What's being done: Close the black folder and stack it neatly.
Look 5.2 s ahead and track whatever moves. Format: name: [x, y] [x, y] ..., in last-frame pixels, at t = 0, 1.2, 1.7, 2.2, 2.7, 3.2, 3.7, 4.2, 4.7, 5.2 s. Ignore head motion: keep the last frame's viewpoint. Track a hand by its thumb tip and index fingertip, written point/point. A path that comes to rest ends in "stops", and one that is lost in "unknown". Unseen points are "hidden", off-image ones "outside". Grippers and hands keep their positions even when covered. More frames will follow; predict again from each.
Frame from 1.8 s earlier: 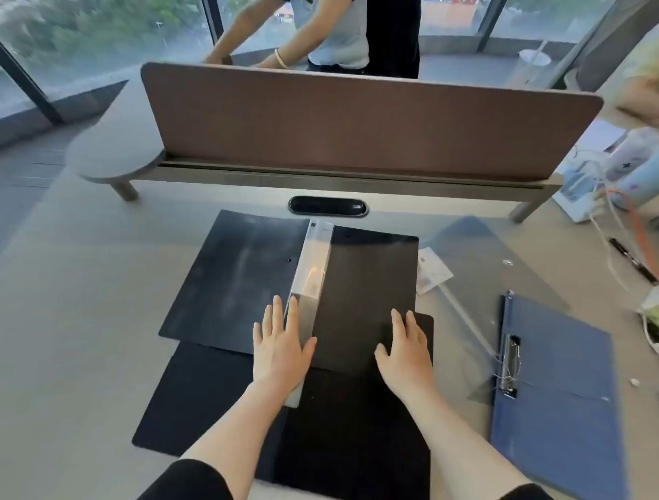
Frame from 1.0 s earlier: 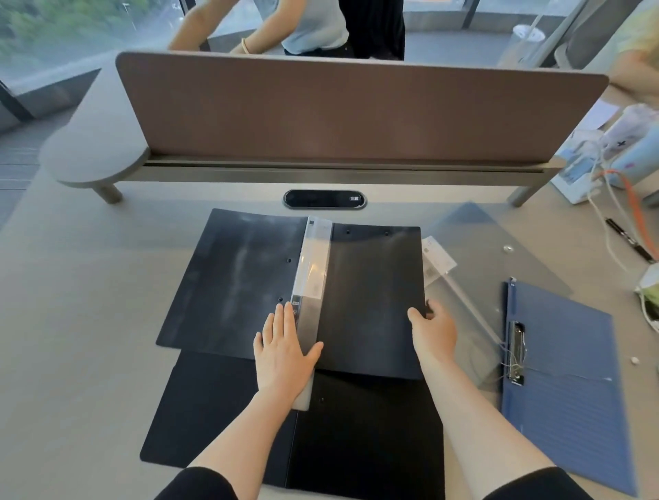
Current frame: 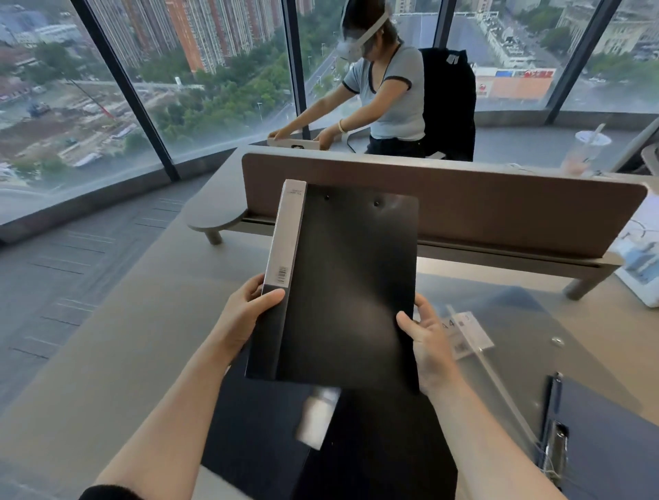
black folder with white spine label: [340, 289] [214, 378] [203, 381] [198, 378] stops
plain black folder: [335, 438] [335, 438] [335, 438] [335, 438] [335, 438] [333, 417] [331, 407] [304, 387] [273, 366] [237, 363]
left hand: [284, 294]/[283, 277] [194, 374]/[189, 368] [188, 380]/[176, 374] [234, 368]/[225, 345] [332, 399]/[325, 357] [341, 397]/[324, 355] [352, 369]/[333, 324] [341, 325]/[339, 294] [271, 304]/[277, 297] [215, 301]/[217, 303]
right hand: [398, 313]/[394, 292] [272, 379]/[284, 358] [263, 391]/[274, 373] [331, 364]/[337, 347] [366, 364]/[377, 339] [362, 348]/[370, 348] [381, 309]/[381, 326] [365, 249]/[356, 258] [356, 282]/[369, 254] [316, 340]/[311, 331]

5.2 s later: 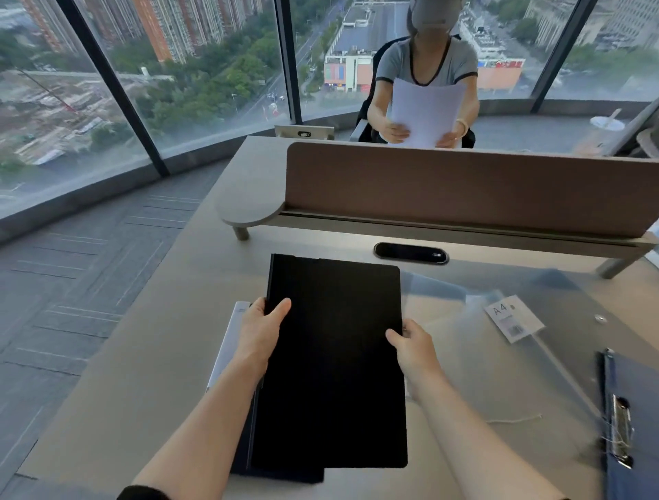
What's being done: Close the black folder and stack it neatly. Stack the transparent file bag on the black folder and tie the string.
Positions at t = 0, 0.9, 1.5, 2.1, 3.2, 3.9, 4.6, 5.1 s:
plain black folder: [332, 361] [276, 386] [296, 390] [273, 354] stops
transparent file folder with string: [541, 371] [541, 371] [541, 371] [541, 371] [541, 371] [521, 362] [504, 351] [486, 342]
left hand: [288, 298]/[288, 300] [227, 362]/[223, 341] [250, 358]/[237, 351] [325, 339]/[318, 321] [495, 326]/[481, 301] [496, 305]/[487, 307] [455, 285]/[456, 291] [427, 289]/[426, 284]
right hand: [389, 333]/[382, 324] [321, 360]/[325, 351] [347, 366]/[349, 351] [431, 368]/[426, 359] [566, 386]/[569, 372] [563, 391]/[559, 370] [572, 379]/[585, 368] [591, 342]/[587, 338]

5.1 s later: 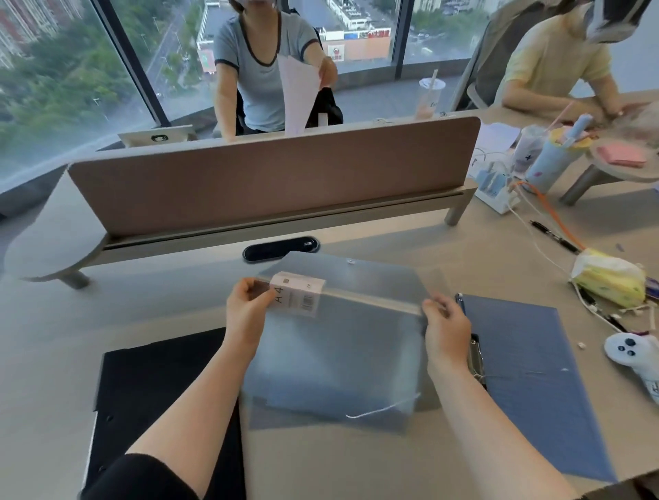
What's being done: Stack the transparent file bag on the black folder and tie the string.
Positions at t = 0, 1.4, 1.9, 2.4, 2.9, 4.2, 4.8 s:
transparent file folder with string: [340, 330] [224, 315] [203, 353] [207, 406] [195, 430] [196, 418] [194, 418]
left hand: [273, 295]/[270, 290] [202, 321]/[209, 314] [173, 359]/[192, 348] [159, 408]/[183, 404] [163, 433]/[175, 429] [235, 443]/[235, 391] [235, 442]/[235, 393]
right hand: [426, 299]/[425, 295] [236, 366]/[228, 348] [302, 313]/[294, 293] [279, 346]/[264, 360] [278, 395]/[284, 401] [243, 383]/[250, 385] [284, 382]/[279, 395]

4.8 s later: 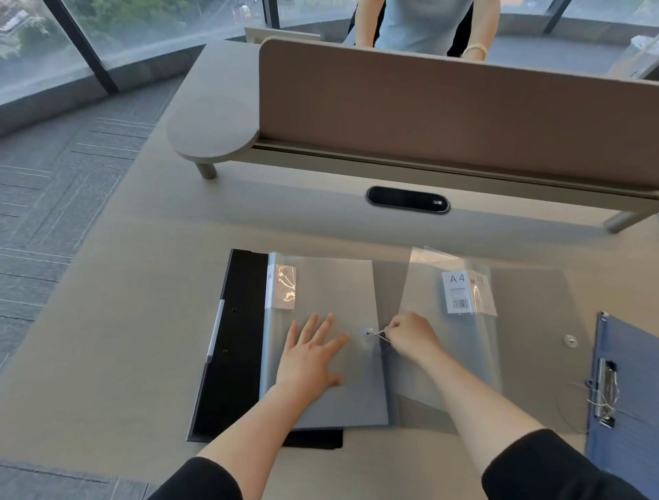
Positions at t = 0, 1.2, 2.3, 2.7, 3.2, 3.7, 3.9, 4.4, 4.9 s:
transparent file folder with string: [324, 340] [305, 339] stops
transparent file folder with string: [479, 345] [479, 345] [467, 350] [476, 348] [468, 330] [475, 288] [480, 252] [441, 263] [417, 325]
left hand: [341, 372]/[347, 328] [364, 353]/[355, 327] [476, 276]/[460, 261] [496, 258]/[475, 245] [463, 222]/[462, 217] [421, 219]/[379, 210] [442, 243]/[431, 240] [409, 248]/[405, 234] [381, 292]/[385, 278]
right hand: [397, 335]/[389, 345] [474, 329]/[465, 327] [522, 414]/[517, 420] [536, 418]/[555, 420] [540, 389]/[560, 390] [536, 349]/[562, 337] [521, 335]/[550, 320] [518, 352]/[528, 337] [500, 336]/[505, 324]

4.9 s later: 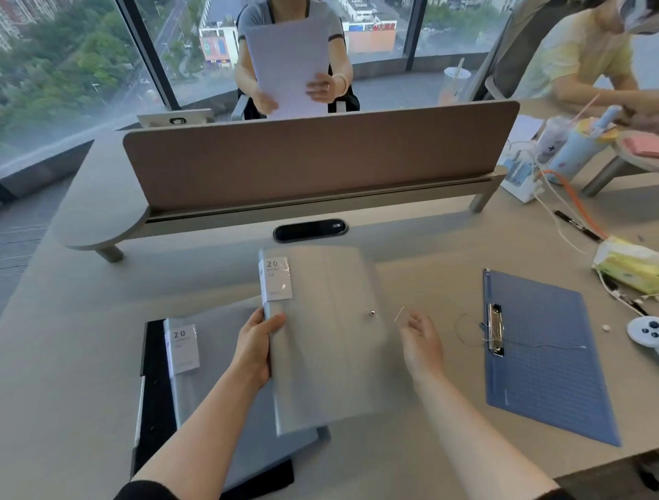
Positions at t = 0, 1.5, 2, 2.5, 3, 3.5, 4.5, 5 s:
transparent file folder with string: [232, 387] [232, 387] [232, 387] [232, 387] [232, 387] [232, 387] [233, 396] [234, 401]
transparent file folder with string: [329, 338] [322, 369] [320, 369] [319, 369] [319, 367] [316, 367] [244, 387] [236, 393]
left hand: [286, 319]/[288, 305] [332, 382]/[329, 338] [333, 382]/[330, 338] [333, 383]/[329, 339] [330, 383]/[329, 340] [284, 361]/[256, 347] [176, 376]/[178, 380] [182, 383]/[182, 390]
right hand: [398, 324]/[402, 313] [374, 354]/[379, 366] [346, 338]/[348, 344] [366, 354]/[369, 370] [354, 329]/[358, 343] [372, 335]/[369, 343] [288, 357]/[293, 357] [299, 358]/[299, 357]

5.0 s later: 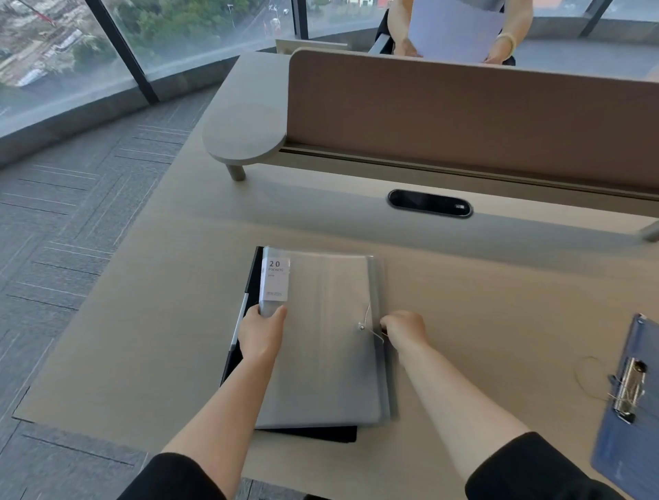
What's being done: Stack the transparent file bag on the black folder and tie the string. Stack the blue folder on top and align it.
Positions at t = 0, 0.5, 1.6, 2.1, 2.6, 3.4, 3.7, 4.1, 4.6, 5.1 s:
plain black folder: [239, 350] [239, 350] [322, 435] [362, 426] [386, 427] hidden hidden hidden hidden hidden
transparent file folder with string: [319, 345] [314, 343] [290, 347] [368, 343] [388, 341] stops
transparent file folder with string: [319, 338] [316, 336] [297, 342] [371, 340] [378, 341] [421, 318] stops
blue clipboard folder: [633, 412] [633, 412] [633, 412] [633, 412] [633, 412] [633, 412] [633, 412] outside [643, 419] [548, 351]
left hand: [280, 312]/[279, 317] [286, 296]/[272, 304] [255, 294]/[255, 309] [326, 293]/[317, 294] [340, 294]/[329, 299] [581, 372]/[582, 373] [623, 394]/[625, 398] [631, 402]/[635, 399] [618, 386]/[604, 381] [530, 335]/[514, 329]
right hand: [388, 331]/[392, 330] [386, 331]/[382, 329] [359, 337]/[359, 338] [429, 335]/[421, 335] [456, 336]/[454, 324] outside outside outside outside [637, 376]/[619, 377]

